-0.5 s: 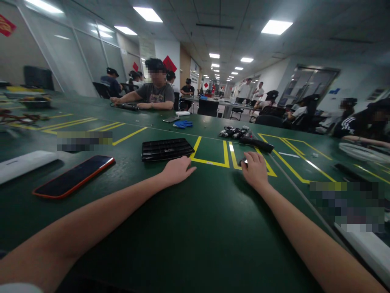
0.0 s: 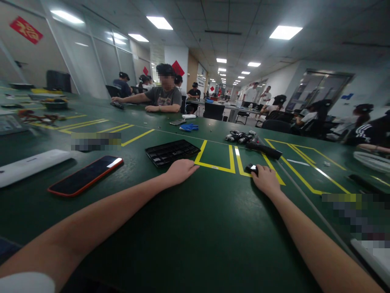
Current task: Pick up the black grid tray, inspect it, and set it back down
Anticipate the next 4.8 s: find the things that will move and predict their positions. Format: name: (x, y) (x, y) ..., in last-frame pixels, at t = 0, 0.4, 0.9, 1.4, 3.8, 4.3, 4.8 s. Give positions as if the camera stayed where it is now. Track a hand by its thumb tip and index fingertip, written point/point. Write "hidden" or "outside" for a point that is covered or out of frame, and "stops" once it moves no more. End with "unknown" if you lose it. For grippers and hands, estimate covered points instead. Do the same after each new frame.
black grid tray: (172, 152) (179, 152) (182, 155) (206, 163) (221, 179) (221, 179) (202, 160)
small black clamp holder: (253, 170) (253, 169) (253, 170) (235, 171) hidden hidden (230, 171)
left hand: (199, 166)/(190, 172) (178, 147)/(174, 154) (181, 152)/(172, 154) (197, 166)/(193, 163) (209, 173)/(203, 178) (208, 175)/(205, 173) (196, 164)/(191, 158)
right hand: (253, 171)/(256, 167) (253, 171)/(256, 167) (252, 171)/(256, 166) (233, 176)/(233, 166) unknown

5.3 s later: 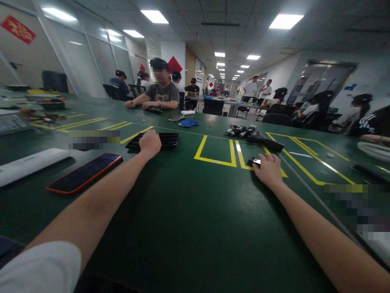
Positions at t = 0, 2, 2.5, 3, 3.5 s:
black grid tray: (155, 141) (154, 143) (154, 142) (154, 142) (217, 162)
left hand: (159, 136)/(156, 135) (160, 143)/(156, 149) unknown
right hand: (255, 163)/(259, 156) (254, 166)/(254, 161) (254, 165)/(260, 155) (256, 165)/(258, 159) (224, 173)/(223, 162)

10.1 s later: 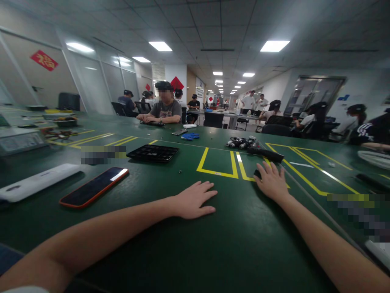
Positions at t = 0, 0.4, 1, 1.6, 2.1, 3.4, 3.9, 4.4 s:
black grid tray: (153, 153) (153, 153) (153, 153) (155, 152) (164, 155) (221, 186) stops
left hand: (213, 209)/(218, 192) (207, 188)/(209, 181) (179, 163)/(180, 166) (163, 153)/(152, 153) (170, 157)/(161, 157) (193, 181)/(195, 178) (196, 181)/(198, 178) (202, 186)/(204, 186)
right hand: (254, 175)/(256, 166) (258, 177)/(259, 170) (258, 177)/(259, 170) (258, 176)/(261, 168) (259, 175)/(261, 170) (218, 190)/(212, 175) (220, 193)/(217, 175) unknown

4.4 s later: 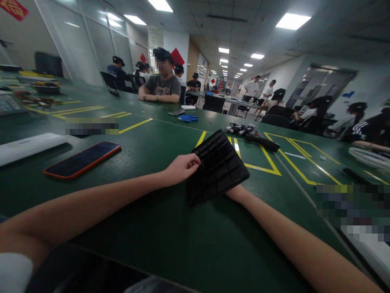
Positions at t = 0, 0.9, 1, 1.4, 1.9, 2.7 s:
black grid tray: (217, 168) (217, 168) (217, 167) (216, 168) (201, 150) (148, 131)
left hand: (197, 167)/(199, 166) (202, 166)/(199, 167) (202, 165)/(199, 166) (201, 163)/(198, 161) (192, 154)/(188, 150) (173, 146)/(179, 148)

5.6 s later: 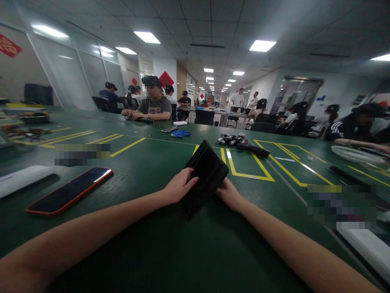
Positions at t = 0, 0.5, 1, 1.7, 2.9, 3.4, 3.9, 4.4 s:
black grid tray: (205, 177) (206, 181) (207, 185) (207, 184) (208, 184) (207, 178) (142, 154) (142, 153)
left hand: (198, 178)/(195, 173) (185, 177)/(188, 173) (192, 174)/(189, 181) (197, 179)/(195, 179) (196, 180)/(192, 178) (196, 183)/(192, 176) (153, 152)/(146, 155) (175, 169)/(183, 168)

